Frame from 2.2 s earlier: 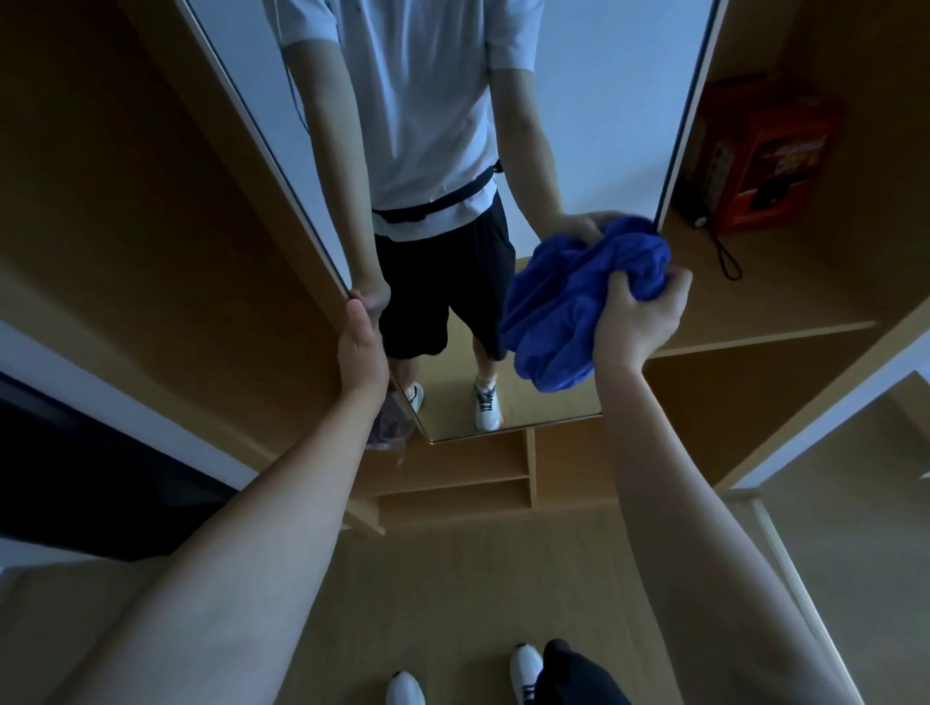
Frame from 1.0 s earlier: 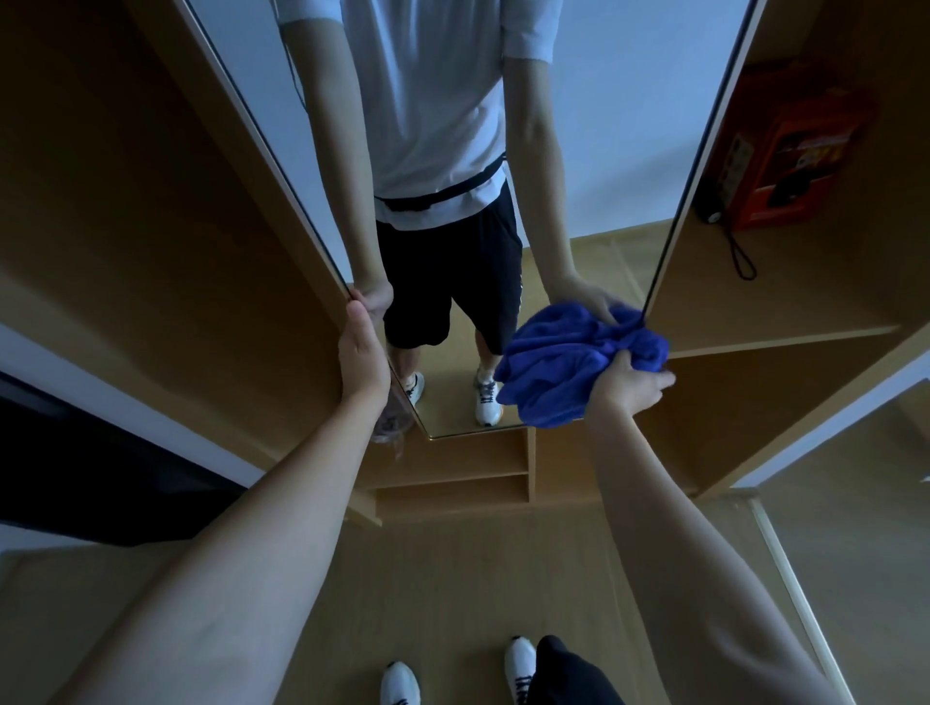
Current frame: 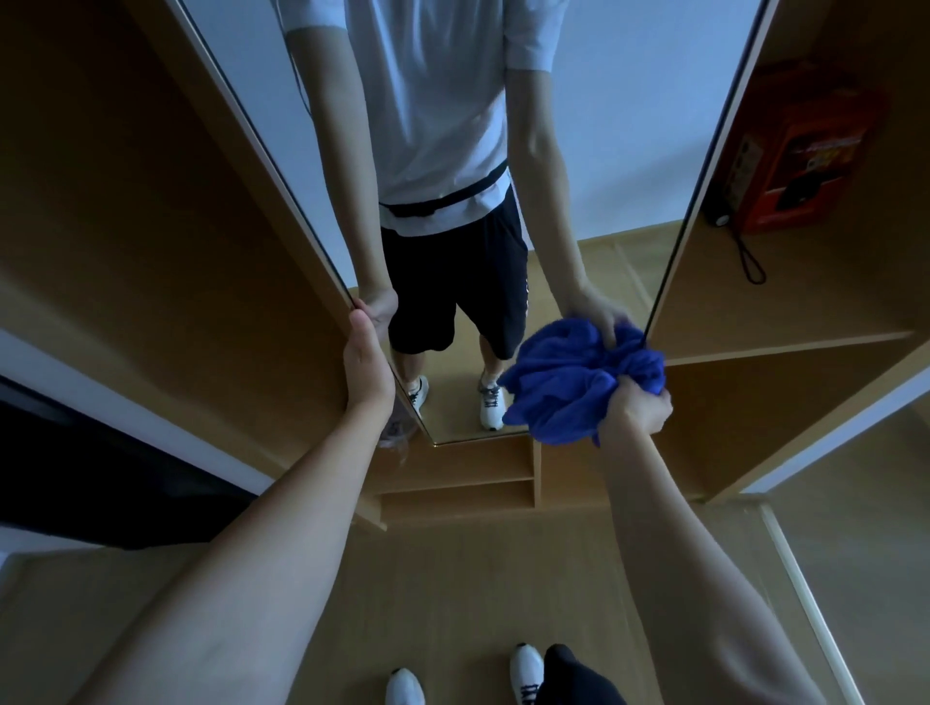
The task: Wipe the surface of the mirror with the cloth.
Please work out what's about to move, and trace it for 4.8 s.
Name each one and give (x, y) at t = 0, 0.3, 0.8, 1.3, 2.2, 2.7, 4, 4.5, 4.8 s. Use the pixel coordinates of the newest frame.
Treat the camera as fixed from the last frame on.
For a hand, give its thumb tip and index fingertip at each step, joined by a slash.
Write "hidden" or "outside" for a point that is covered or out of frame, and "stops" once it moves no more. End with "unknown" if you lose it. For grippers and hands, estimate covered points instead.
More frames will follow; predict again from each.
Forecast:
blue cloth: (584, 392) (552, 360) (504, 351) (427, 323) (418, 353) (429, 394) (396, 420) (398, 430) (426, 455)
left hand: (354, 311)/(368, 308) (354, 311)/(367, 305) (355, 316)/(368, 308) (362, 310)/(393, 307) (378, 337)/(396, 332) (378, 332)/(396, 338) (370, 327)/(394, 335) (364, 322)/(382, 326) (365, 337)/(379, 336)
right hand: (618, 372)/(637, 371) (572, 347)/(591, 345) (519, 338)/(537, 341) (429, 320)/(442, 308) (421, 360)/(423, 331) (440, 400)/(432, 376) (414, 403)/(418, 399) (416, 413)/(423, 411) (445, 426)/(452, 428)

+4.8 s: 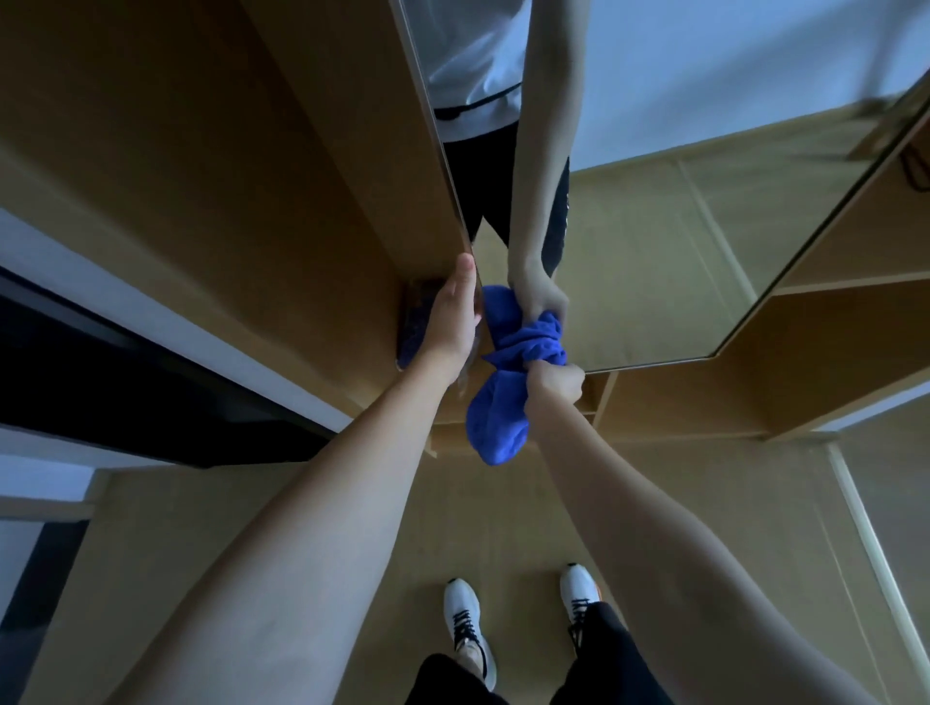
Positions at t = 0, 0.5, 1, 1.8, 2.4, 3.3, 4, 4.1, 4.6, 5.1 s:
blue cloth: (511, 390) (573, 366) (473, 363) (626, 347) (681, 322) (623, 331) (672, 319) (666, 307) (564, 310) (536, 322)
left hand: (461, 257)/(468, 257) (466, 247)/(469, 250) (441, 176)/(461, 171) (445, 176)/(451, 171) (449, 199)/(457, 197) (455, 208)/(461, 199) (454, 216)/(457, 203) (455, 219)/(457, 203) (456, 224)/(464, 213) (466, 230)/(478, 221)
right hand: (532, 359)/(539, 361) (602, 343)/(606, 339) (501, 330)/(511, 324) (663, 323)/(669, 318) (721, 296)/(731, 285) (660, 304)/(666, 295) (710, 294)/(721, 288) (700, 276)/(718, 276) (541, 314)/(575, 279) (520, 336)/(568, 293)

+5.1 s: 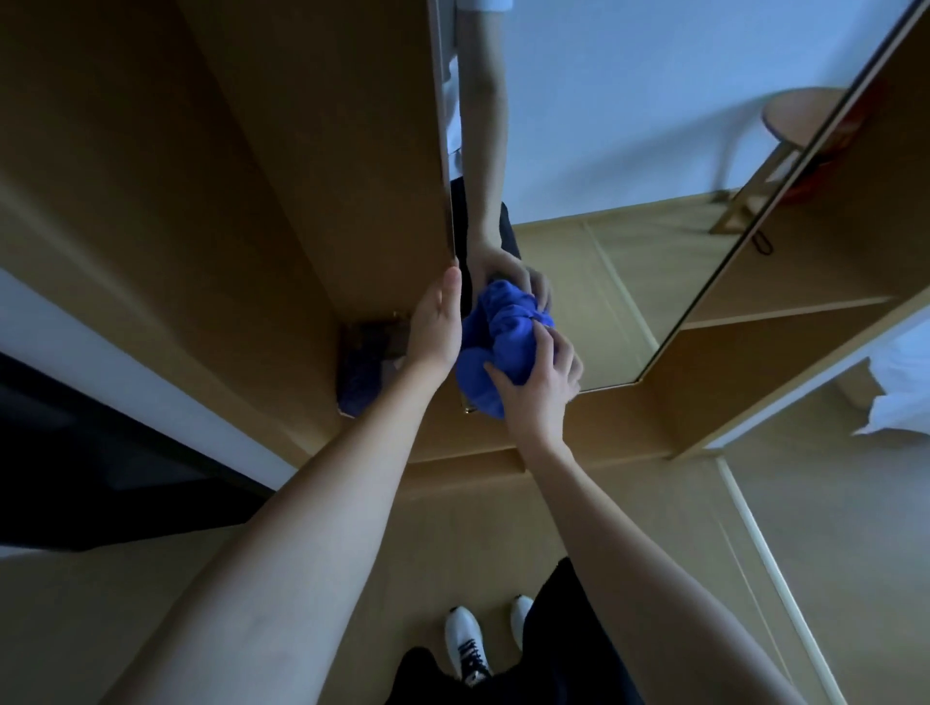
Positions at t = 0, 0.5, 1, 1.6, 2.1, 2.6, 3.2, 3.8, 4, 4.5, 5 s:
blue cloth: (507, 353) (492, 363) (474, 367) (467, 399) (469, 408) (471, 417) (477, 418) (499, 417) (465, 415) (476, 412) (495, 415)
left hand: (452, 271)/(456, 264) (452, 301)/(457, 294) (449, 294)/(451, 286) (446, 294)/(447, 284) (448, 299)/(449, 285) (447, 310)/(449, 296) (446, 318)/(448, 306) (452, 334)/(449, 329) (456, 334)/(453, 332) (458, 333)/(450, 334) (454, 344)/(449, 337)
right hand: (494, 366)/(534, 328) (484, 371)/(511, 341) (468, 363)/(494, 350) (468, 385)/(490, 380) (468, 394)/(490, 388) (471, 405)/(490, 398) (478, 407)/(496, 400) (496, 407)/(515, 399) (457, 408)/(476, 395) (469, 404)/(488, 395) (493, 404)/(512, 398)

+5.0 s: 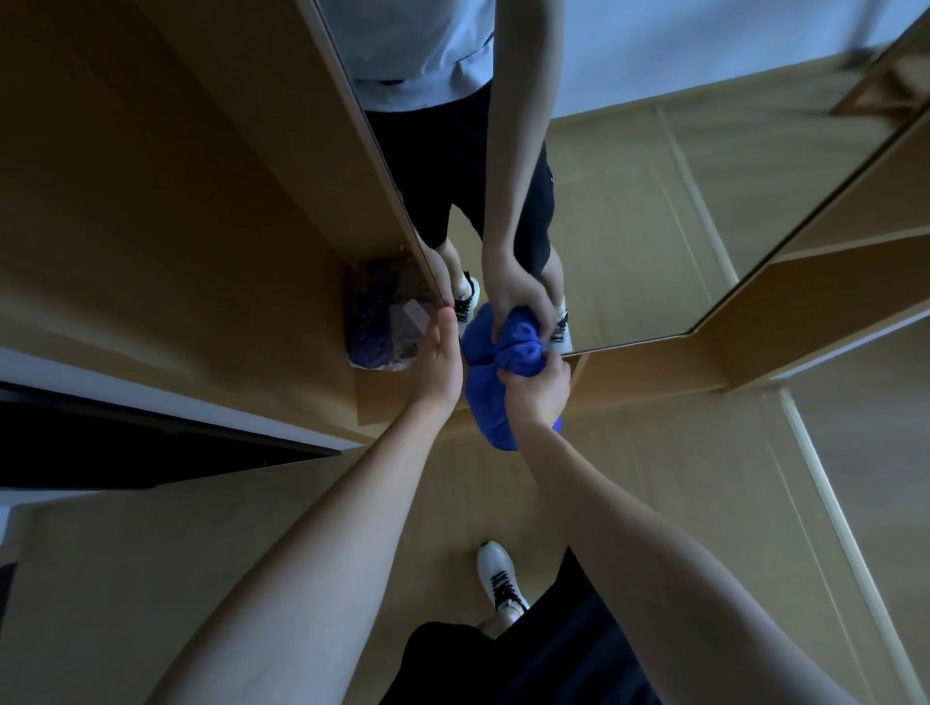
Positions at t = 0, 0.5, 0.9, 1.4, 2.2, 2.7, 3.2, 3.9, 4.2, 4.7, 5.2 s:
blue cloth: (507, 381) (556, 374) (522, 384) (508, 391) (578, 385) (505, 399) (598, 376) (605, 369) (683, 345) (685, 337) (685, 334)
left hand: (443, 308)/(442, 294) (445, 310)/(448, 301) (458, 320)/(459, 320) (461, 338)/(454, 331) (467, 368)/(456, 347) (465, 384)/(461, 354) (500, 397)/(474, 367) (537, 397)/(527, 379) (565, 384)/(556, 365) (606, 374)/(591, 356) (607, 358)/(592, 343)
right hand: (504, 369)/(528, 359) (554, 358)/(575, 349) (517, 372)/(543, 356) (497, 377)/(517, 356) (580, 357)/(586, 354) (500, 380)/(513, 365) (592, 351)/(603, 342) (607, 346)/(618, 338) (688, 321)/(701, 310) (694, 310)/(717, 292) (699, 306)/(715, 292)

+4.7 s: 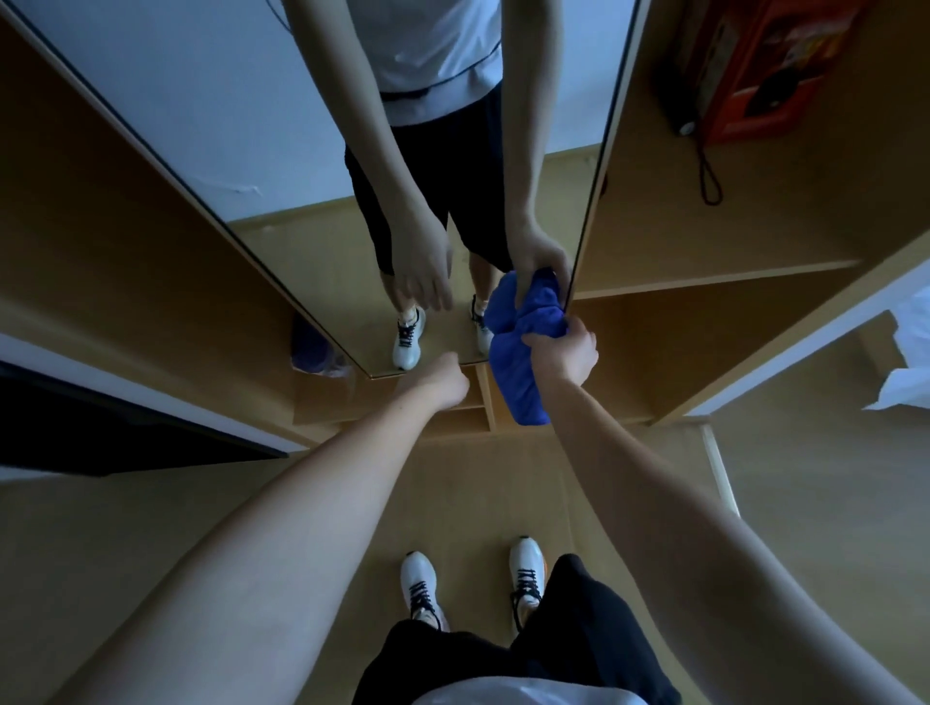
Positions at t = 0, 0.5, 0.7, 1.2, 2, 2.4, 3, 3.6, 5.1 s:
blue cloth: (526, 353) (524, 350) (519, 338) (533, 364) (319, 348) (158, 221) hidden hidden hidden
left hand: (451, 377)/(451, 363) (452, 364)/(452, 352) (438, 373)/(438, 375) (424, 397)/(420, 388) (239, 353)/(247, 357) (103, 264)/(123, 219) outside outside outside
right hand: (530, 330)/(556, 318) (532, 327)/(552, 318) (521, 320)/(546, 307) (542, 349)/(564, 342) (307, 331)/(354, 306) (109, 192)/(201, 139) unknown

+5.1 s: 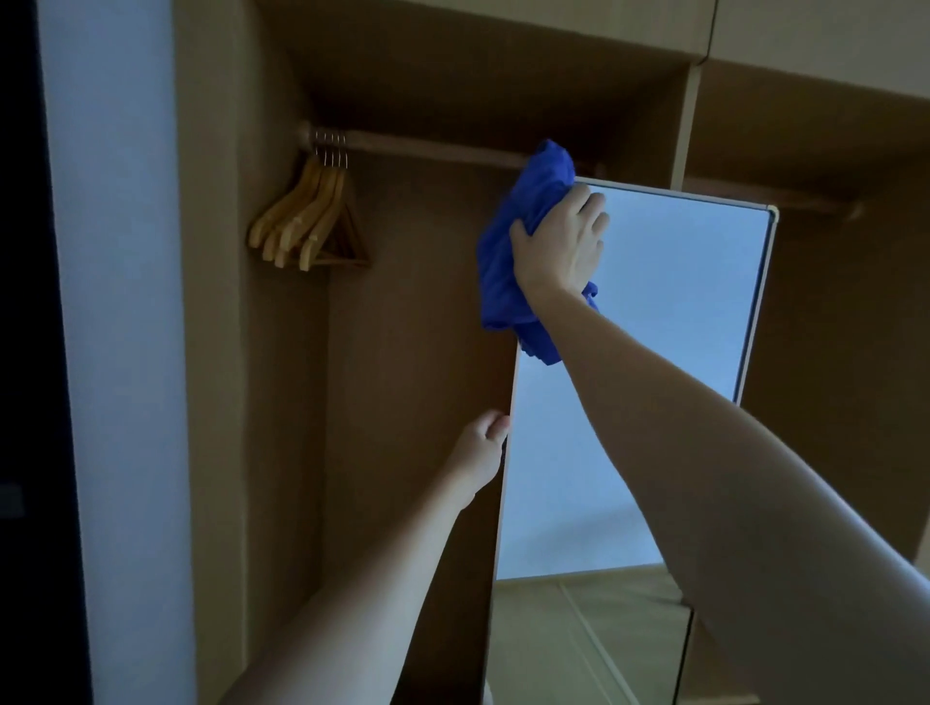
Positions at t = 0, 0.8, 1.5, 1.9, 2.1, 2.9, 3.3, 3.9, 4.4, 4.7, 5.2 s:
blue cloth: (530, 250) (527, 353) (533, 322) (525, 385) (526, 384) (523, 394) (515, 434) (512, 454) (512, 461) (508, 537) (509, 542)
left hand: (507, 413)/(499, 407) (499, 450)/(507, 440) (500, 489)/(494, 473) (483, 502)/(496, 484) (434, 422)/(452, 417) (532, 237)/(531, 249) (526, 258)/(527, 267) (527, 281)/(537, 294) (521, 321)/(525, 330) (518, 338)/(530, 353) (517, 361)/(528, 377)
right hand: (523, 220)/(571, 198) (513, 329)/(549, 314) (519, 296)/(557, 272) (509, 372)/(540, 350) (507, 373)/(538, 349) (499, 382)/(540, 357) (495, 421)/(529, 396) (501, 440)/(534, 416) (499, 448)/(535, 426) (481, 527)/(520, 496) (482, 534)/(517, 503)

